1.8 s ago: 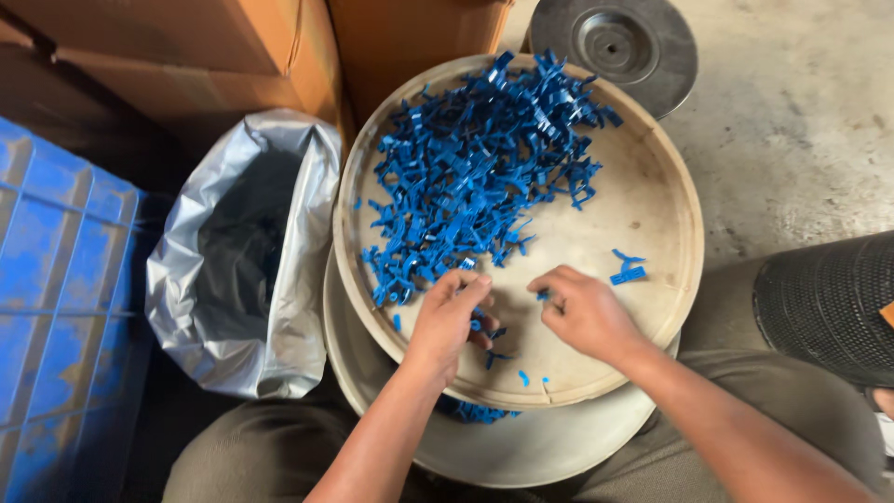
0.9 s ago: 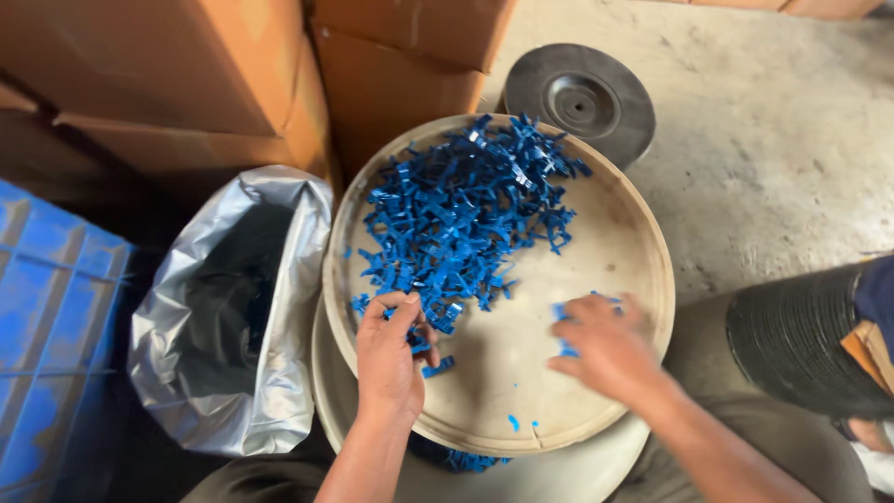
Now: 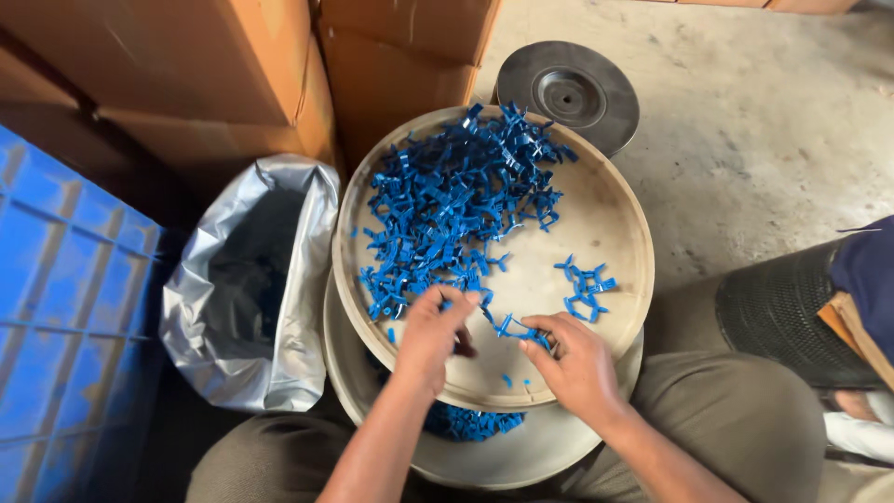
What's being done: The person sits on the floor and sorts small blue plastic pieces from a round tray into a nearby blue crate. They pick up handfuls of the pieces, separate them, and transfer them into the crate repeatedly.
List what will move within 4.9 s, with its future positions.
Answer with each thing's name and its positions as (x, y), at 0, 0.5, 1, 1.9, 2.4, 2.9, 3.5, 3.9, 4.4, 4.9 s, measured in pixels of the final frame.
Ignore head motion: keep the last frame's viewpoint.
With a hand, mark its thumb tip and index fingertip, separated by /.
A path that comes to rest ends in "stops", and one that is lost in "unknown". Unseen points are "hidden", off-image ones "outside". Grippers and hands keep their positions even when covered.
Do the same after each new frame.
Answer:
handful of blue plastic pieces: hidden hidden (478, 375) (502, 366) (486, 358) (469, 351) (480, 364) (488, 350) (488, 359) (488, 368)
small bunch of blue plastic clips: (528, 335) (531, 351) (522, 345) (570, 318) (559, 334) (523, 372) (526, 346) (527, 334) (526, 347) (538, 358)
left hand: (474, 297)/(465, 307) (499, 340)/(482, 353) (478, 347)/(483, 356) (524, 366)/(516, 361) (497, 339)/(496, 353) (432, 305)/(475, 322) (491, 329)/(483, 338) (519, 344)/(512, 353) (529, 354)/(524, 373) (496, 333)/(502, 350)
right hand: (525, 346)/(529, 323) (529, 356)/(532, 339) (521, 352)/(515, 333) (547, 326)/(554, 310) (537, 345)/(541, 336) (503, 380)/(523, 366) (519, 356)/(507, 327) (540, 327)/(520, 327) (537, 331)/(521, 340) (549, 329)/(524, 336)

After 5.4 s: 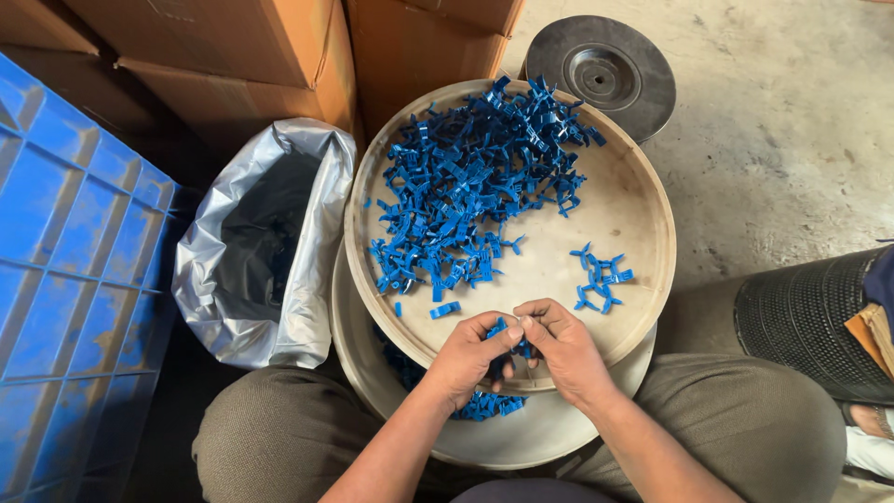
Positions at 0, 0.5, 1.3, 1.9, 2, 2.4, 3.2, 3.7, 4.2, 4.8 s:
handful of blue plastic pieces: (496, 349) (497, 341) (269, 238) (454, 311) (473, 321) (492, 334) (220, 234) hidden hidden hidden
small bunch of blue plastic clips: (525, 347) (525, 348) (571, 296) (514, 351) (508, 352) (512, 356) (648, 267) (621, 255) stops
tangled blue plastic clips: hidden hidden hidden hidden hidden hidden hidden hidden (499, 314) (526, 317)
left hand: (516, 328)/(519, 336) (520, 338)/(517, 349) (244, 216)/(255, 215) (437, 285)/(441, 285) (463, 294)/(467, 295) (487, 305)/(491, 309) (225, 214)/(219, 214) (405, 275)/(402, 264) (462, 308)/(451, 276) (509, 327)/(505, 303)
right hand: (526, 320)/(514, 318) (520, 323)/(515, 326) (564, 290)/(573, 272) (511, 322)/(502, 306) (499, 324)/(494, 305) (506, 334)/(508, 330) (651, 262)/(648, 256) (520, 281)/(521, 243) (515, 335)/(511, 292) (551, 331)/(538, 281)

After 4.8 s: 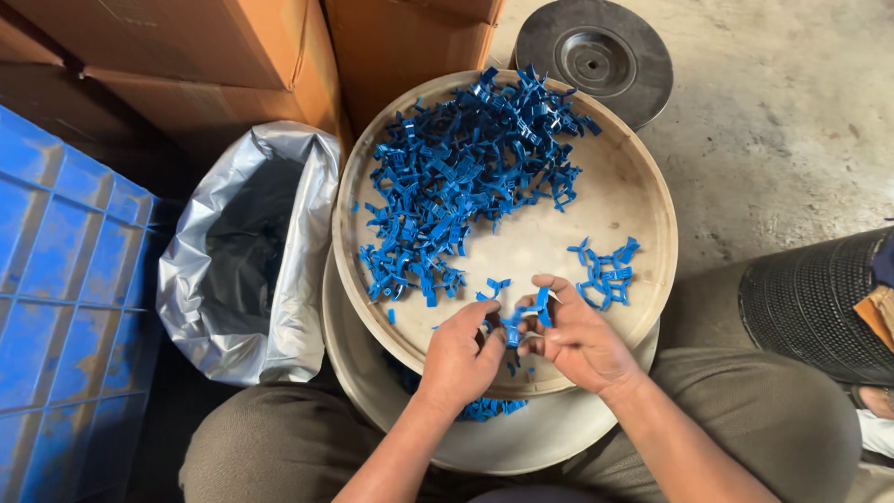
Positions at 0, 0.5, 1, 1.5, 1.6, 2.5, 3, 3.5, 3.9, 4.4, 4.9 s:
tangled blue plastic clips: (520, 321) (507, 342) (491, 306) (493, 319) (493, 319) (508, 320) (514, 325) (539, 296) (515, 301) hidden hidden
left hand: (502, 332)/(498, 307) (493, 331)/(490, 314) (500, 316)/(480, 283) (474, 291)/(469, 271) (468, 286)/(467, 272) (507, 302)/(510, 309) (501, 306)/(503, 309) (463, 287)/(465, 299) (496, 311)/(491, 319) (511, 286)/(503, 300) (551, 234)/(551, 236)
right hand: (546, 334)/(532, 282) (552, 311)/(551, 293) (509, 314)/(494, 295) (514, 300)/(513, 288) (530, 294)/(530, 277) (510, 305)/(501, 293) (505, 335)/(483, 290) (554, 284)/(543, 266) (535, 300)/(527, 277) (475, 325)/(473, 305) unknown

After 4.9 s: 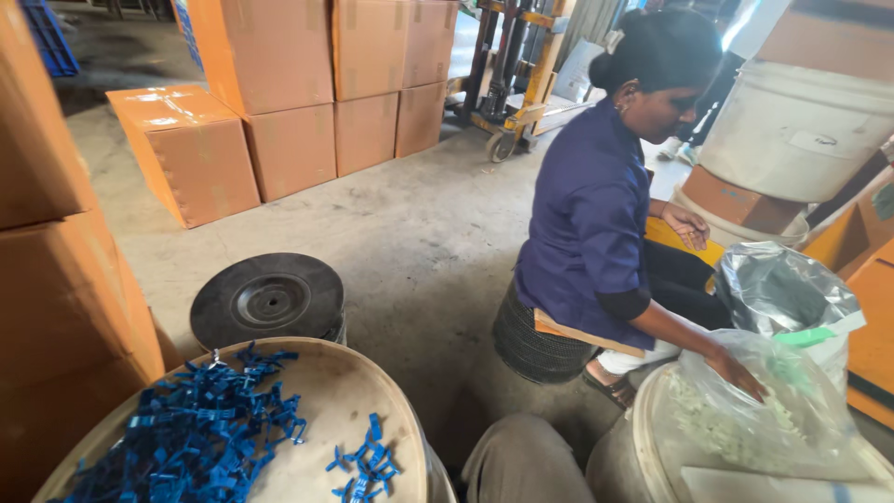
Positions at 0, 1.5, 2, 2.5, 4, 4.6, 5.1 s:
tangled blue plastic clips: hidden outside outside (374, 451) hidden hidden hidden
left hand: (313, 450)/(318, 449) outside outside outside outside outside outside

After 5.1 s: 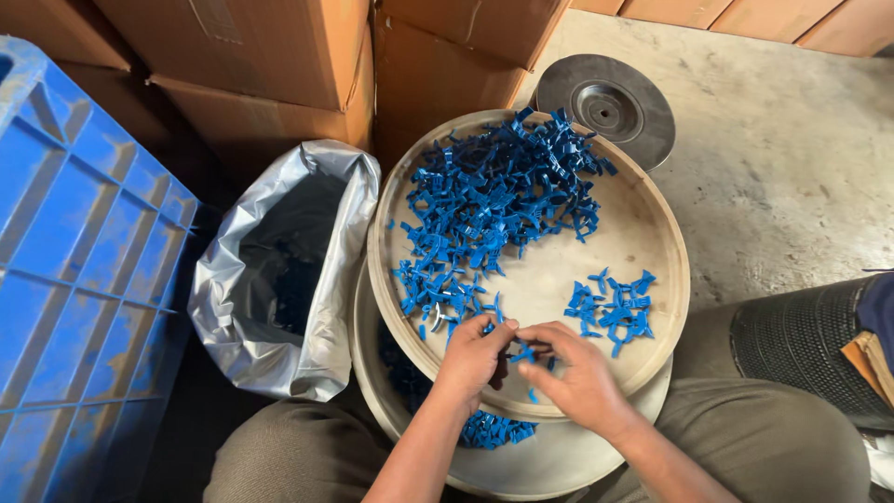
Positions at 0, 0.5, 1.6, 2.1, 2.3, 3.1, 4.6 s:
handful of blue plastic pieces: (490, 330) (495, 334) (451, 319) (468, 335) (470, 346) (508, 368) (464, 360)
left hand: (512, 320)/(512, 338) (528, 334)/(517, 344) (450, 294)/(446, 286) (470, 300)/(473, 315) (468, 313)/(476, 320) (520, 356)/(508, 357) (470, 327)/(472, 340)
right hand: (526, 369)/(525, 335) (547, 333)/(540, 320) (510, 333)/(508, 306) (551, 326)/(559, 313) (533, 335)/(541, 314) (558, 367)/(568, 363) (547, 356)/(552, 333)

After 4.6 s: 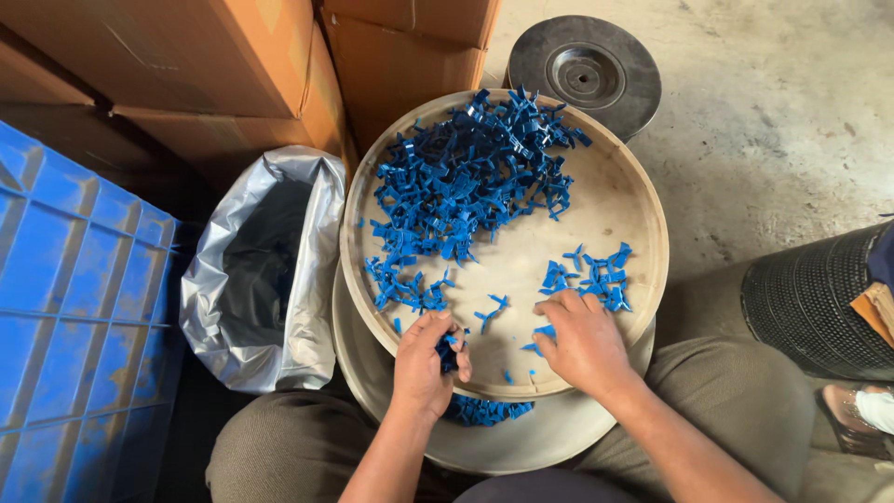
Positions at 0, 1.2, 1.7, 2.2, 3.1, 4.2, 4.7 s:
handful of blue plastic pieces: (447, 351) (462, 332) (444, 340) (456, 333) (454, 322) (440, 335) (464, 333)
left hand: (450, 318)/(454, 330) (476, 320)/(476, 324) (438, 309)/(445, 308) (456, 311)/(456, 302) (478, 310)/(479, 312) (439, 299)/(436, 294) (490, 319)/(482, 332)
right hand: (531, 339)/(535, 316) (527, 355)/(534, 347) (562, 331)/(554, 306) (471, 252)/(488, 238) (532, 326)/(539, 319) (517, 358)/(516, 335) (520, 342)/(529, 332)

